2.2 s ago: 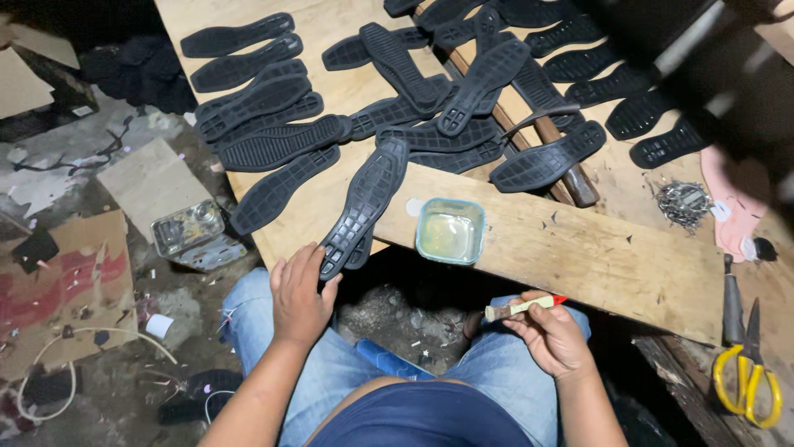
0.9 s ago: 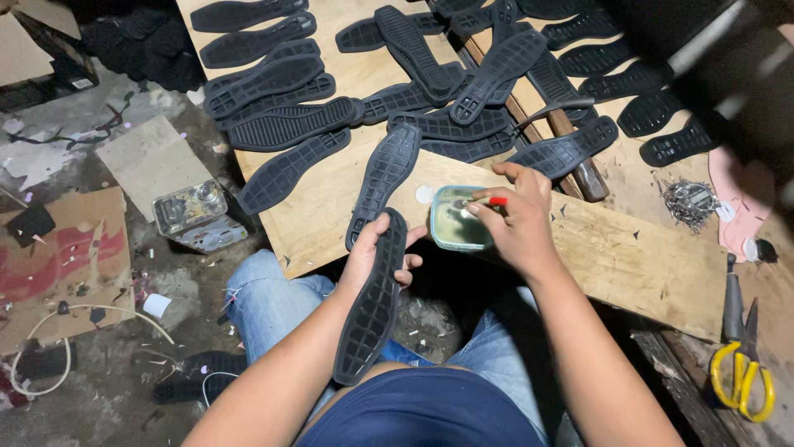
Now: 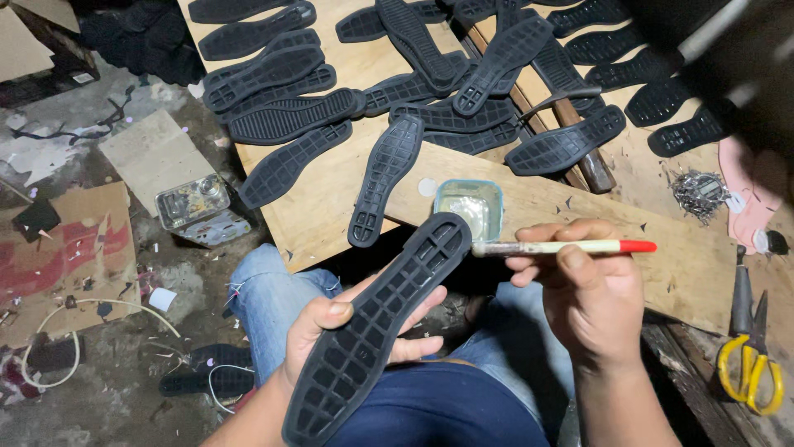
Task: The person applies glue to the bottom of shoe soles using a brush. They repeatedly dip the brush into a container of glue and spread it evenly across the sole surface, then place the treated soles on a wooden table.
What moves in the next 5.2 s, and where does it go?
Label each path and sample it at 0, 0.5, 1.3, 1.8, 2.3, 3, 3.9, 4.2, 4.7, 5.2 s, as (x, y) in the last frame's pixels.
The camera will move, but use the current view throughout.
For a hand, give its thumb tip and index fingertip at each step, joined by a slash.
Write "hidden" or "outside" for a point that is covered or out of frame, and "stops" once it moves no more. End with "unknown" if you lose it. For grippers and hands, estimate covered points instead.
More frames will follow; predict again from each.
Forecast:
black rubber shoe sole: (376, 323) (383, 326) (368, 316) (371, 335) (374, 331) (392, 327) (374, 333) (374, 334) (373, 330) (344, 311)
red-tipped glue brush: (561, 248) (535, 266) (539, 254) (516, 281) (516, 282) (525, 259) (509, 269) (506, 268) (491, 294) (472, 221)
left hand: (344, 310)/(417, 265) (362, 321)/(414, 263) (353, 317)/(389, 248) (355, 327)/(401, 266) (355, 327)/(398, 263) (371, 351)/(409, 273) (354, 332)/(405, 277) (353, 332)/(402, 271) (351, 324)/(395, 260) (303, 290)/(366, 268)
right hand: (577, 252)/(565, 237) (522, 277)/(530, 258) (522, 252)/(522, 236) (500, 287)/(505, 272) (497, 288)/(501, 271) (516, 259)/(524, 255) (492, 273)/(505, 259) (492, 270)/(505, 259) (480, 290)/(490, 280) (458, 231)/(462, 217)

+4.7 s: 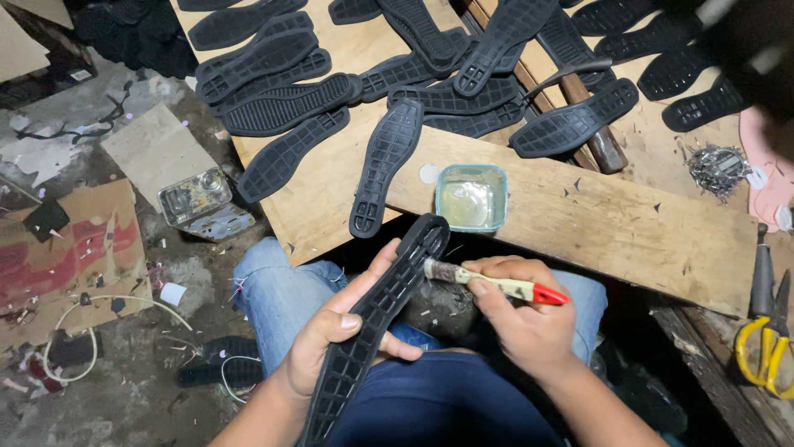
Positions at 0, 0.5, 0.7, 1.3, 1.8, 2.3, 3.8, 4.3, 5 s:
black rubber shoe sole: (376, 323) (345, 305) (346, 306) (374, 301) (374, 311) (376, 304) (387, 246) (389, 222) (382, 201)
red-tipped glue brush: (496, 283) (476, 207) (483, 198) (519, 279) (516, 280) (497, 307) (499, 336) (470, 359) (474, 344)
left hand: (353, 319)/(397, 251) (303, 285)/(367, 260) (306, 296)/(371, 252) (323, 311)/(403, 240) (322, 332)/(408, 245) (323, 320)/(402, 236) (338, 261)/(399, 201) (339, 240)/(390, 167) (337, 222)/(365, 140)
right hand: (485, 279)/(495, 269) (462, 218)/(466, 204) (473, 206)/(478, 193) (510, 294)/(507, 269) (507, 285)/(508, 267) (480, 317)/(478, 298) (477, 346)/(476, 323) (446, 353)/(446, 335) (454, 349)/(456, 332)

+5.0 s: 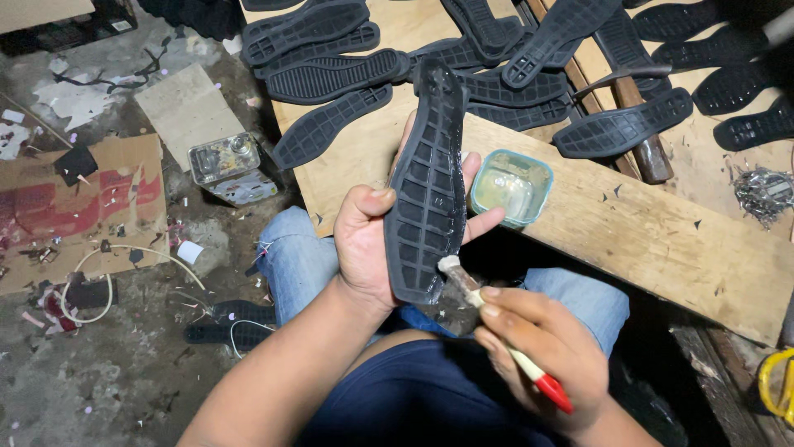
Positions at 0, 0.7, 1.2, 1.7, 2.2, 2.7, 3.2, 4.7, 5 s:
black rubber shoe sole: (428, 180) (392, 224) (397, 213) (451, 193) (448, 207) (443, 200) (373, 215) (432, 211) (446, 226)
red-tipped glue brush: (505, 334) (517, 188) (567, 216) (521, 281) (504, 301) (499, 353) (543, 182) (488, 317) (498, 305)
left hand: (382, 195)/(418, 116) (341, 209)/(404, 154) (360, 189)/(404, 146) (425, 193)/(440, 133) (418, 191)/(444, 140) (402, 182)/(441, 125) (279, 194)/(397, 160) (358, 191)/(420, 143) (361, 192)/(445, 159)
right hand: (482, 336)/(489, 320) (502, 199)/(507, 185) (552, 219)/(549, 219) (495, 284)/(499, 264) (473, 311)/(475, 287) (472, 361)/(470, 346) (531, 195)/(541, 185) (452, 314)/(463, 294) (462, 307)/(476, 289)

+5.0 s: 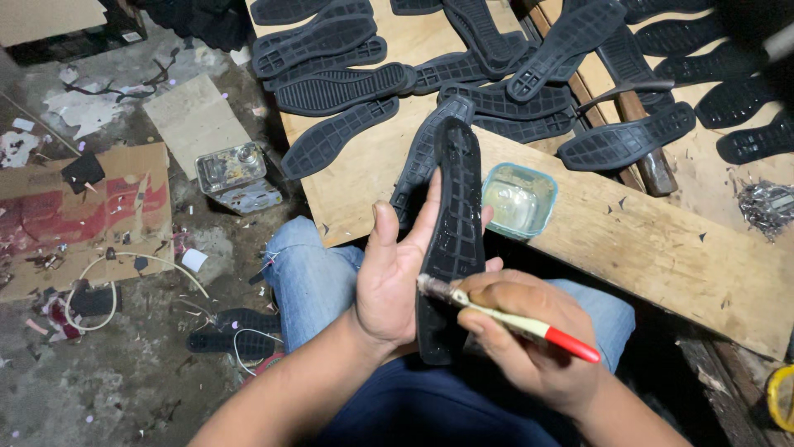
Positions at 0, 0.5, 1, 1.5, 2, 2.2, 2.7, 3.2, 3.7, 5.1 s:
black rubber shoe sole: (454, 238) (419, 253) (423, 272) (420, 277) (420, 281) (420, 266) (404, 217) (399, 188) (398, 214) (382, 296)
red-tipped glue brush: (506, 318) (526, 283) (518, 258) (475, 314) (548, 221) (497, 259) (469, 329) (472, 325) (525, 267) (585, 232)
left hand: (371, 205)/(452, 172) (331, 189)/(465, 203) (351, 219)/(455, 205) (358, 223)/(449, 212) (353, 230)/(452, 220) (366, 204)/(452, 203) (339, 172)/(421, 156) (322, 158)/(415, 132) (313, 177)/(421, 158) (351, 243)/(430, 225)
right hand: (470, 319)/(485, 302) (496, 289)/(504, 268) (492, 258)/(497, 240) (448, 309)/(457, 289) (519, 217)/(528, 200) (474, 258)/(483, 242) (435, 325)/(440, 309) (447, 335)/(452, 312) (499, 273)/(506, 249) (559, 230)/(563, 212)

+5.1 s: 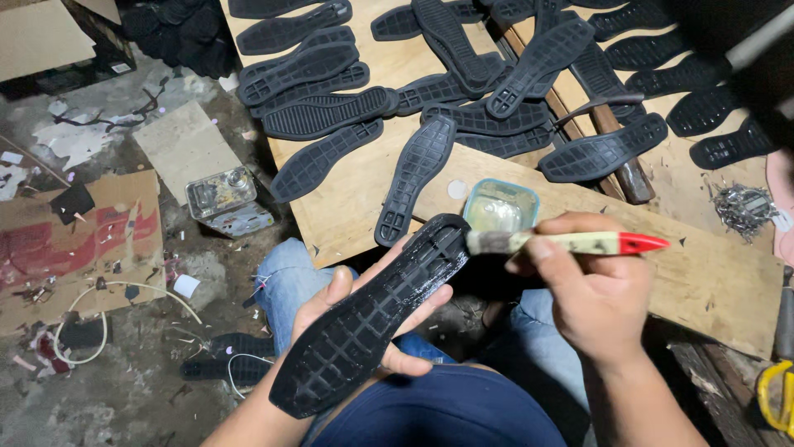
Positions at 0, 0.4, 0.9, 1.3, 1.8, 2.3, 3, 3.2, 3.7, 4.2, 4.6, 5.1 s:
black rubber shoe sole: (372, 315) (381, 325) (383, 315) (391, 301) (406, 252) (408, 254) (405, 287) (395, 297) (393, 286) (390, 298) (392, 299) (400, 308)
red-tipped glue brush: (566, 243) (562, 231) (537, 248) (475, 273) (443, 313) (447, 312) (532, 237) (544, 244) (497, 326) (586, 242) (577, 247) (584, 247)
left hand: (339, 264)/(417, 243) (359, 274)/(426, 256) (354, 274)/(420, 248) (374, 244)/(428, 232) (338, 210)/(430, 206) (345, 215)/(421, 188) (343, 256)/(430, 228) (328, 272)/(423, 244) (323, 251)/(415, 224) (302, 263)/(411, 248) (306, 261)/(417, 249) (314, 265)/(429, 260)
right hand: (541, 242)/(544, 225) (533, 234)/(543, 219) (513, 253)/(522, 238) (451, 281)/(449, 266) (427, 328)/(423, 313) (423, 311)/(425, 295) (506, 250)/(510, 234) (524, 246)/(531, 231) (477, 329)/(480, 306) (578, 238)/(588, 231) (578, 245)/(596, 240) (559, 261)/(579, 220)

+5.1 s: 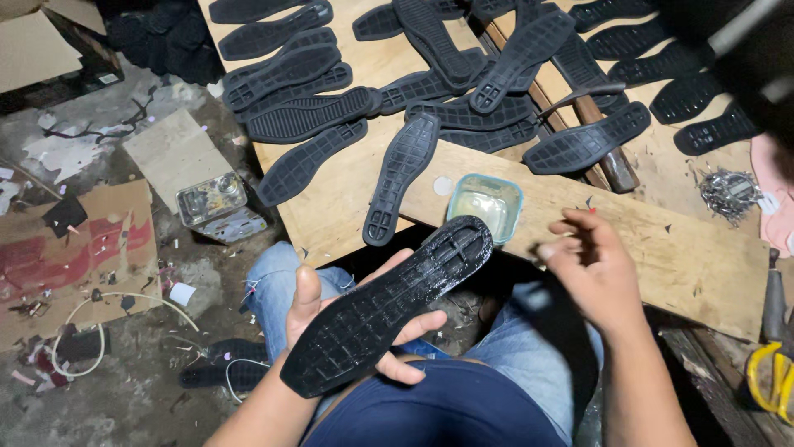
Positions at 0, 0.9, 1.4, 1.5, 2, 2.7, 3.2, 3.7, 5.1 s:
black rubber shoe sole: (387, 305) (433, 317) (775, 415) (764, 408) (630, 375) (597, 292) (666, 330) (618, 327) (562, 314)
black rubber shoe sole: (401, 178) (401, 178) (401, 178) (401, 178) (401, 178) (401, 178) (390, 167) (361, 135) (351, 142)
square blue-rimmed glue container: (485, 209) (485, 209) (485, 209) (485, 209) (485, 209) (485, 209) (485, 209) (485, 209) (331, 213)
left hand: (299, 266)/(415, 257) (317, 238)/(414, 256) outside unknown
right hand: (547, 253)/(566, 211) (518, 369)/(552, 281) (726, 440)/outside (718, 438)/outside (662, 426)/(773, 362) (638, 360)/(746, 295) (687, 365)/(709, 330) (654, 362)/(762, 320) (595, 355)/(688, 292)

